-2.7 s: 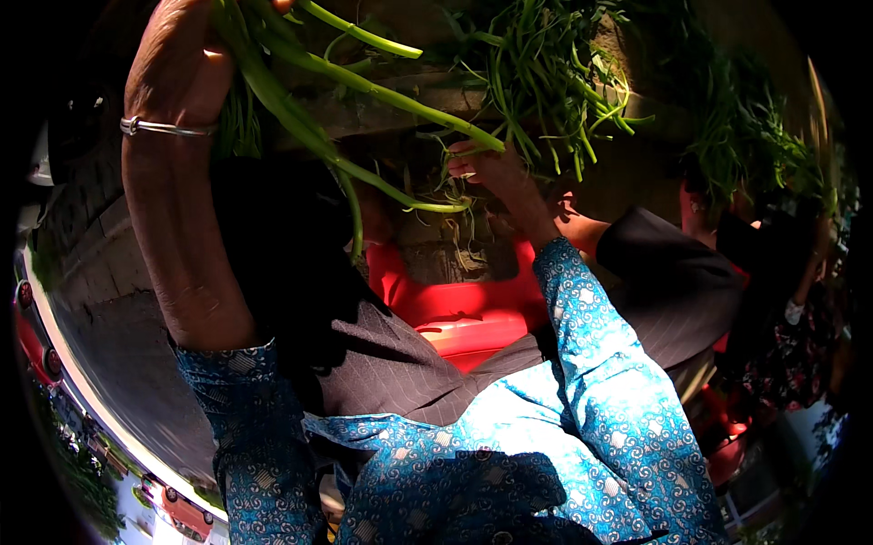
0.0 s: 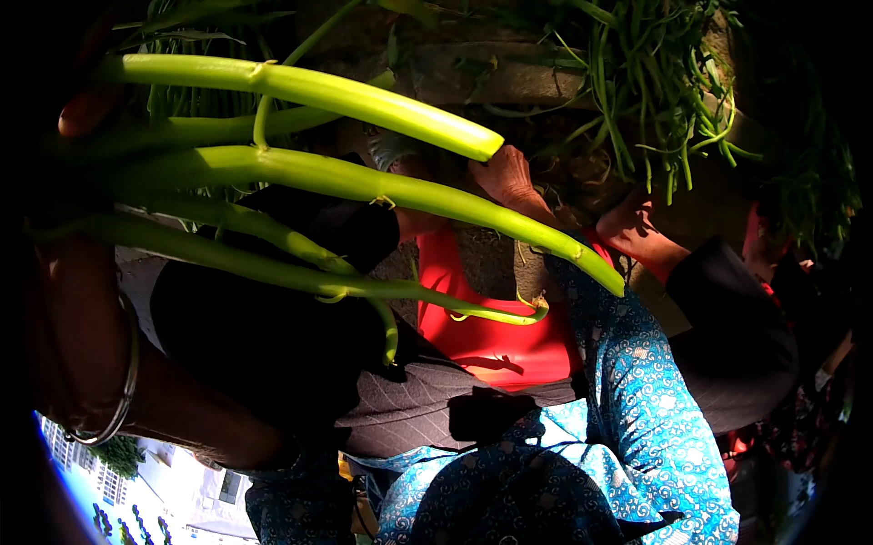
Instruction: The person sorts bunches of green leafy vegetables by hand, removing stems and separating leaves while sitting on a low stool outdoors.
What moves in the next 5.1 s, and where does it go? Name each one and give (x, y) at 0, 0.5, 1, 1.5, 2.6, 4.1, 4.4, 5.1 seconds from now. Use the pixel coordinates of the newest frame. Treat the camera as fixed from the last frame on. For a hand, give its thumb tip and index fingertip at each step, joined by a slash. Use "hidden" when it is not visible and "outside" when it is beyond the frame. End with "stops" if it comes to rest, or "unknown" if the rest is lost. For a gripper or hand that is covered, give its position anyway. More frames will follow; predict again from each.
bunch of thick-stemmed water spinach: hidden hidden (128, 129) (199, 24) (603, 134) (623, 62) (621, 84) (672, 117)
small bunch of narrow-leaved water spinach: hidden hidden hidden (632, 91) (631, 258) hidden hidden hidden
right hand: (476, 162)/(483, 153) (480, 183)/(482, 166) (484, 194)/(497, 188) (600, 137)/(601, 150) (699, 256)/(716, 241) (705, 168)/(681, 122) (682, 177)/(704, 103) (733, 141)/(702, 129)

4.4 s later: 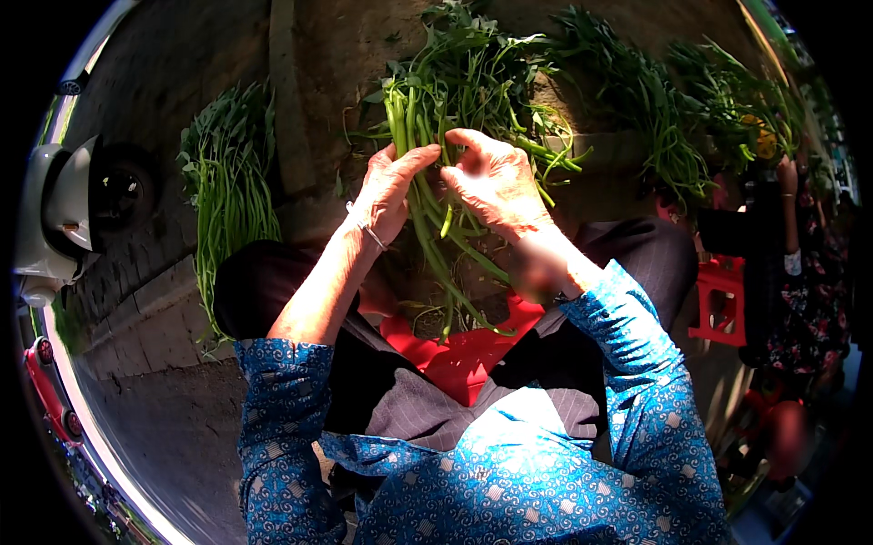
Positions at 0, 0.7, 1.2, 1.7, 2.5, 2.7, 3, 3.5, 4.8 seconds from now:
bunch of thick-stemmed water spinach: (413, 153) (429, 151) (422, 150) (396, 150) (418, 153) (431, 157) (419, 154) (371, 143) (329, 132)
left hand: (436, 152)/(436, 140) (451, 171)/(453, 151) (446, 165)/(447, 149) (422, 147)/(416, 138) (447, 164)/(445, 150) (466, 174)/(461, 157) (453, 166)/(449, 151) (397, 129)/(400, 119) (344, 116)/(344, 105)
right hand: (450, 171)/(452, 138) (472, 142)/(471, 150) (478, 146)/(476, 156) (486, 156)/(485, 154) (474, 141)/(474, 147) (474, 137)/(473, 144) (476, 138)/(469, 153) (490, 171)/(477, 175) (516, 136)/(516, 143)

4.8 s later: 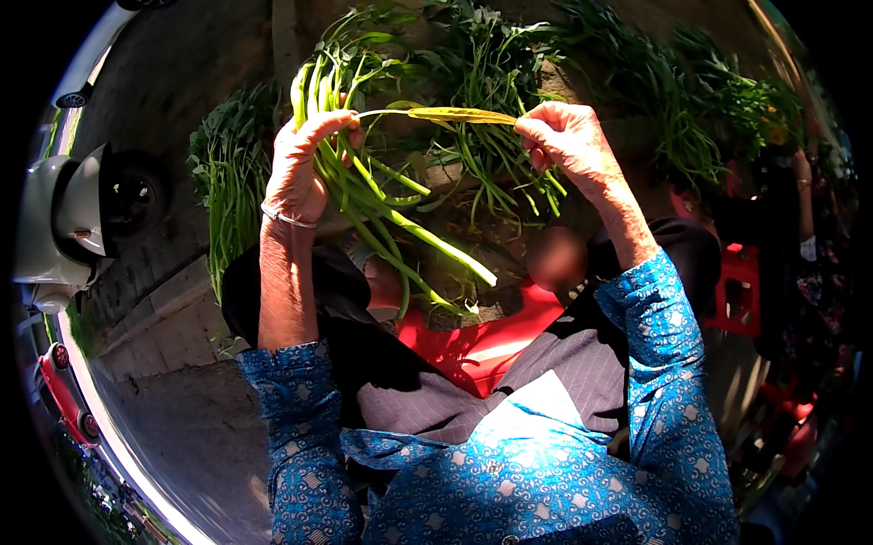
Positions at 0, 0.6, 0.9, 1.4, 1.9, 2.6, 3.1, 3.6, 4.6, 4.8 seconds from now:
bunch of thick-stemmed water spinach: (330, 129) (333, 127) (345, 126) (344, 123) (326, 128) (335, 126) (362, 134) (425, 139) (420, 145) (422, 147)
left hand: (344, 113)/(345, 101) (345, 116)/(355, 101) (353, 124)/(369, 105) (352, 126)/(362, 108) (341, 117)/(345, 101) (352, 122)/(353, 107) (391, 128)/(386, 109) (453, 151)/(451, 132) (444, 143)/(449, 134) (443, 148)/(447, 139)
right hand: (521, 125)/(521, 132) (513, 124)/(506, 110) (499, 100)/(492, 99) (487, 112)/(486, 118) (503, 135)/(503, 144) (530, 133)/(525, 144) (481, 152)/(466, 140) (463, 137)/(455, 150) (469, 136)/(475, 143) (461, 147)/(468, 149)

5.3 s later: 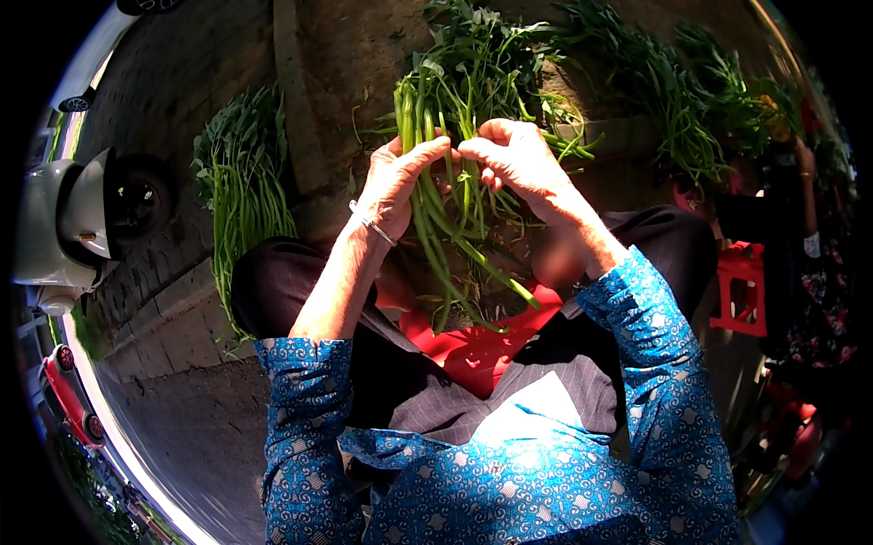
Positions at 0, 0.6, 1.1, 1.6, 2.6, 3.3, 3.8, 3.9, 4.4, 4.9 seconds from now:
bunch of thick-stemmed water spinach: (420, 147) (418, 148) (347, 151) (373, 152) (379, 136) (399, 140) (393, 139) (387, 139) (371, 150) (379, 140)
small bunch of narrow-leaved water spinach: hidden (462, 120) (532, 98) (546, 77) (493, 90) (509, 82) (511, 83) (513, 83) (530, 73) (505, 87)
left hand: (445, 143)/(444, 135) (440, 143)/(446, 134) (368, 123)/(369, 122) (401, 132)/(397, 132) (404, 112)/(400, 106) (424, 122)/(427, 115) (419, 125)/(413, 114) (416, 125)/(408, 115) (398, 135)/(394, 135) (406, 119)/(402, 114)
right hand: (466, 145)/(469, 152) (467, 162)/(479, 162) (546, 122)/(547, 103) (577, 94)/(551, 95) (598, 112)/(525, 129) (567, 105)/(531, 111) (568, 107)/(533, 118) (572, 105)/(537, 114) (591, 94)/(553, 102) (588, 104)/(533, 121)

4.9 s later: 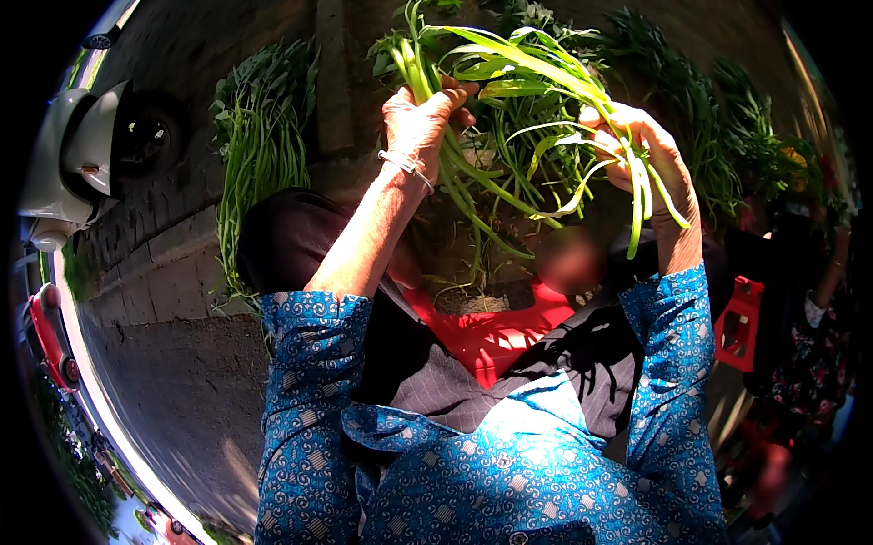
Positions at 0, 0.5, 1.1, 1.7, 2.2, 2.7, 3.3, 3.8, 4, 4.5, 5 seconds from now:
bunch of thick-stemmed water spinach: (430, 106) (444, 111) (430, 110) (432, 112) (443, 113) (444, 118) (432, 114) (399, 109) (406, 107) (476, 138) (497, 151)
small bunch of narrow-leaved water spinach: (576, 82) (580, 81) (578, 81) (580, 80) (574, 87) (571, 89) (565, 96) (574, 85) (585, 77) (583, 76) (590, 73)
left hand: (462, 91)/(459, 85) (479, 96)/(476, 90) (466, 101)/(456, 89) (465, 105)/(461, 98) (479, 106)/(477, 93) (480, 109)/(478, 96) (465, 105)/(462, 93) (428, 87)/(420, 81) (436, 90)/(428, 89) (511, 138)/(508, 132) (535, 162)/(531, 152)
right hand: (653, 117)/(593, 120) (647, 116)/(596, 117) (638, 115)/(597, 118) (643, 116)/(599, 116) (645, 123)/(593, 115) (633, 120)/(587, 122) (599, 123)/(578, 137) (600, 114)/(580, 120) (610, 107)/(587, 111) (603, 99)/(575, 100) (606, 93)/(579, 90)

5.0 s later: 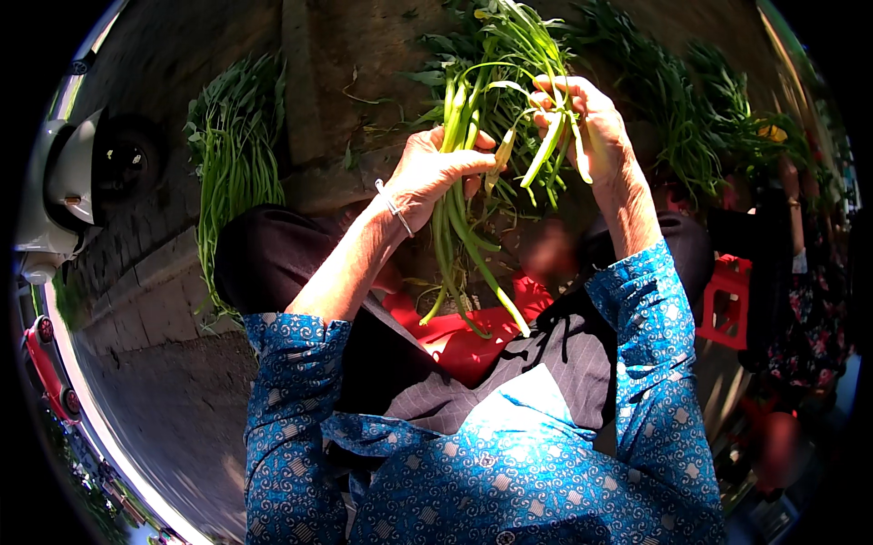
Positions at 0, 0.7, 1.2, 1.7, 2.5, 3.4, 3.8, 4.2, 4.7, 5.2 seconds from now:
bunch of thick-stemmed water spinach: (457, 150) (455, 155) (401, 132) (372, 119) (414, 136) (442, 154) (448, 154) (447, 151) (429, 132) (415, 131)
small bunch of narrow-leaved water spinach: (548, 63) (575, 59) (579, 60) (574, 70) (547, 71) (563, 57) (568, 55) (568, 52) (579, 55) (569, 67)
left hand: (496, 158)/(492, 148) (493, 165)/(493, 150) (435, 118)/(440, 103) (397, 84)/(408, 80) (449, 123)/(443, 119) (479, 157)/(470, 146) (483, 160)/(476, 150) (482, 160)/(475, 147) (462, 137)/(457, 121) (451, 114)/(447, 104)
right hand: (566, 81)/(539, 81) (589, 68)/(562, 67) (593, 70)/(563, 67) (592, 82)/(571, 85) (567, 80)/(546, 85) (583, 78)/(556, 73) (588, 76)/(562, 72) (592, 75)/(564, 72) (602, 73)/(575, 69) (587, 77)/(568, 84)

